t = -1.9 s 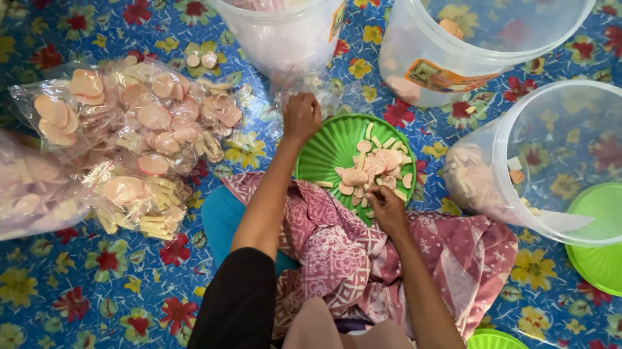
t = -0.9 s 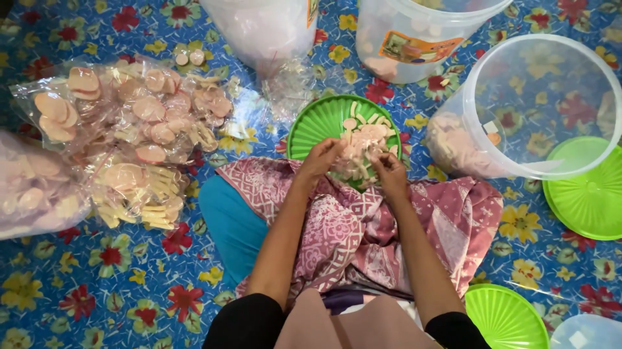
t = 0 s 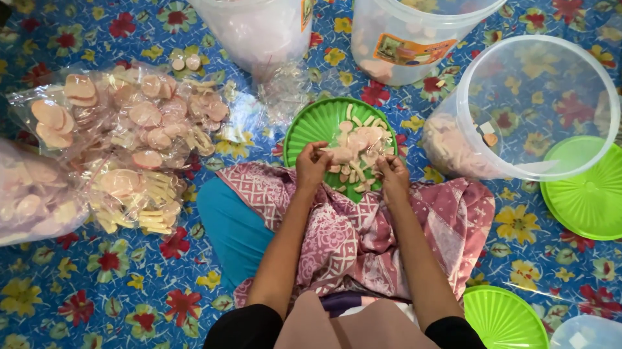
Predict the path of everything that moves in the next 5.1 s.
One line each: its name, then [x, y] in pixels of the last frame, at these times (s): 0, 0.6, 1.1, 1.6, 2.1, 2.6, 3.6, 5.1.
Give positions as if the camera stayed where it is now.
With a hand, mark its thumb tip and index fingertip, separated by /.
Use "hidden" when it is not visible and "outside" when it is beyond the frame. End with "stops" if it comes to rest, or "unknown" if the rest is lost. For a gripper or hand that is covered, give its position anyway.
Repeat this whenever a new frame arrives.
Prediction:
left hand: [331, 154]/[326, 144] [354, 168]/[351, 163] [356, 168]/[351, 167] [353, 171]/[347, 170] [344, 156]/[344, 146] [359, 171]/[357, 154] [330, 144]/[326, 140] [359, 164]/[356, 148]
right hand: [380, 157]/[381, 157] [357, 173]/[359, 169] [352, 176]/[355, 173] [365, 168]/[362, 169] [369, 163]/[373, 159] [364, 171]/[361, 165] [361, 160]/[366, 154] [369, 165]/[372, 155]

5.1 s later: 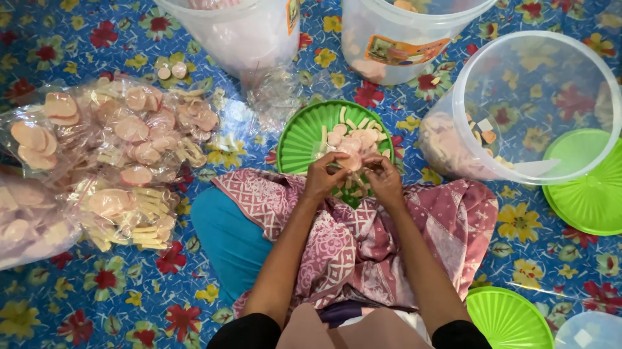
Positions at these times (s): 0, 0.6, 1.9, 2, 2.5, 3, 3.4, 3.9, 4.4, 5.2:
small clear plastic bag: [352, 158] [353, 159] [337, 153] [338, 152] [341, 152] [343, 155] [348, 157] [344, 154] [349, 170] [345, 169]
left hand: [353, 170]/[349, 154] [339, 159]/[339, 150] [319, 150]/[314, 147] [321, 151]/[317, 148] [329, 153]/[322, 148] [342, 164]/[331, 152] [344, 163]/[335, 154] [326, 156]/[324, 141] [346, 166]/[346, 163] [340, 162]/[338, 163]
right hand: [363, 171]/[366, 161] [369, 163]/[376, 158] [362, 171]/[365, 159] [359, 169]/[361, 159] [360, 166]/[360, 159] [361, 165]/[363, 156] [366, 161]/[370, 157] [363, 162]/[362, 159] [350, 171]/[358, 158] [350, 172]/[354, 172]

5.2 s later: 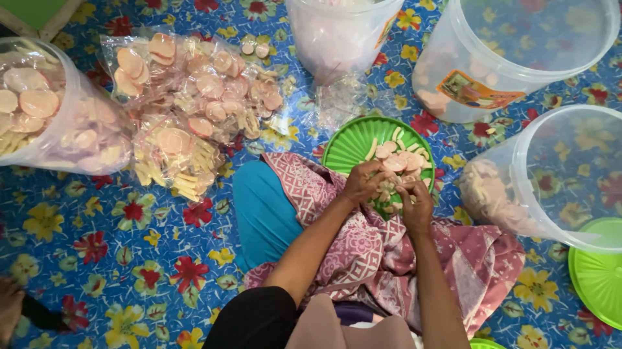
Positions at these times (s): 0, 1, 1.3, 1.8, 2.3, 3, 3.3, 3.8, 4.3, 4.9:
small clear plastic bag: [391, 182] [370, 158] [219, 80] [221, 86] stops
small clear plastic bag: hidden hidden hidden hidden hidden [381, 104] [397, 124] [390, 179] [393, 187] [398, 182]
left hand: [391, 173]/[389, 173] [363, 148]/[365, 141] [228, 90]/[200, 93] [302, 123]/[289, 116] [340, 119]/[340, 112] [380, 118]/[382, 117] [399, 123]/[399, 119] [382, 168]/[379, 165] [391, 181]/[389, 175] [394, 180]/[393, 177]
right hand: [397, 185]/[400, 187] [425, 180]/[421, 178] [406, 181]/[408, 178] [406, 179]/[408, 176] [405, 179]/[405, 177] [399, 180]/[400, 177] [414, 175]/[415, 171] [409, 181]/[410, 177] [399, 188]/[401, 187] [394, 185]/[398, 184]

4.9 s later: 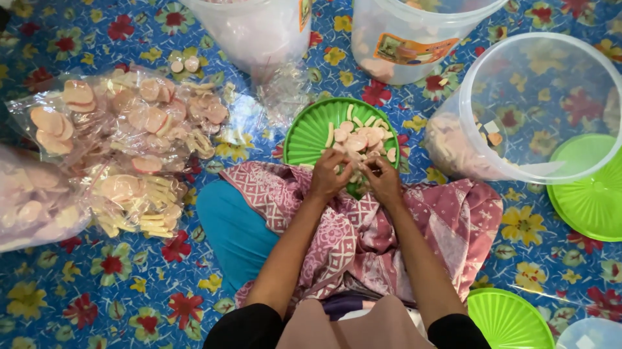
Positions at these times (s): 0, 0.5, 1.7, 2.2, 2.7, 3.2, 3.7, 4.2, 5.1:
small clear plastic bag: [357, 165] [354, 166] [358, 166] [351, 154] [344, 151] [354, 157] [361, 162] [360, 161] [355, 159]
handful of pink round crackers: hidden hidden hidden [370, 134] [366, 139] [370, 155] [368, 161] [362, 160] [355, 158]
left hand: [352, 164]/[350, 161] [354, 161]/[350, 164] [357, 172]/[354, 158] [330, 144]/[325, 139] [330, 144]/[325, 140] [341, 149]/[335, 143] [347, 162]/[344, 155] [354, 165]/[352, 151] [353, 163]/[354, 147]
right hand: [353, 168]/[358, 166] [362, 166]/[357, 163] [365, 169]/[363, 163] [373, 154]/[374, 145] [361, 146]/[364, 134] [382, 152]/[387, 147] [374, 156]/[378, 150] [369, 156]/[374, 149] [361, 163]/[366, 145]

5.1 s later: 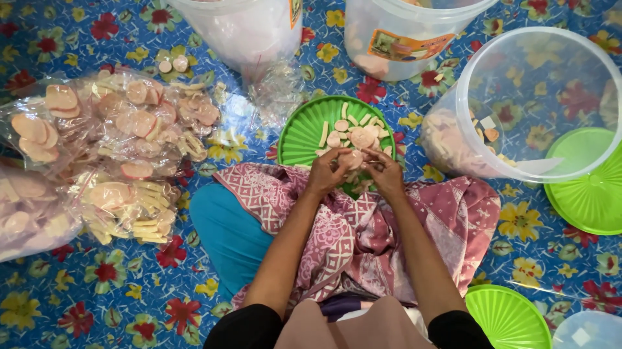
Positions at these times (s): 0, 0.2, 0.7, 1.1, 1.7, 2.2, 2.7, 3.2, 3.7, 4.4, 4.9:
small clear plastic bag: [353, 161] [350, 163] [348, 170] [349, 172] [349, 172] [350, 169] [350, 169] [190, 107] [170, 115] stops
handful of pink round crackers: [353, 160] [348, 162] [345, 172] [345, 173] [346, 173] [347, 171] [348, 170] [190, 104] [170, 115] stops
left hand: [351, 165]/[352, 149] [349, 167]/[348, 143] [343, 162]/[338, 144] [351, 167]/[347, 155] [354, 166]/[350, 159] [348, 161]/[346, 159] [346, 165]/[345, 159] [193, 122]/[178, 125] [263, 134]/[255, 127] [264, 107]/[256, 106] [264, 95]/[261, 95]
right hand: [359, 166]/[364, 147] [355, 169]/[362, 148] [361, 167]/[370, 143] [356, 174]/[361, 148] [354, 168]/[354, 164] [355, 167]/[359, 166] [364, 158]/[364, 157] [365, 160]/[367, 154] [362, 161]/[363, 156] stops

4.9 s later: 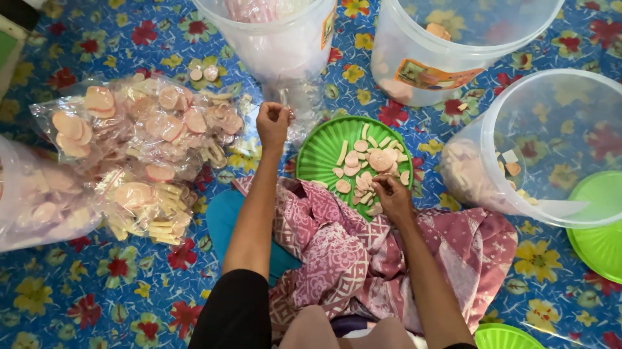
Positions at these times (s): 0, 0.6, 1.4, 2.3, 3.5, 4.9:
small clear plastic bag: [290, 105] [365, 184] [365, 177] [366, 190] [367, 188] [363, 183]
left hand: [286, 109]/[283, 110] [358, 184]/[356, 168] [349, 177]/[347, 163] [368, 189]/[366, 185] [368, 188]/[366, 184] [354, 178]/[355, 169]
right hand: [373, 182]/[372, 178] [380, 184]/[383, 173] [382, 184]/[385, 176] [362, 198]/[364, 193] [362, 199]/[365, 194] [372, 189]/[375, 181]

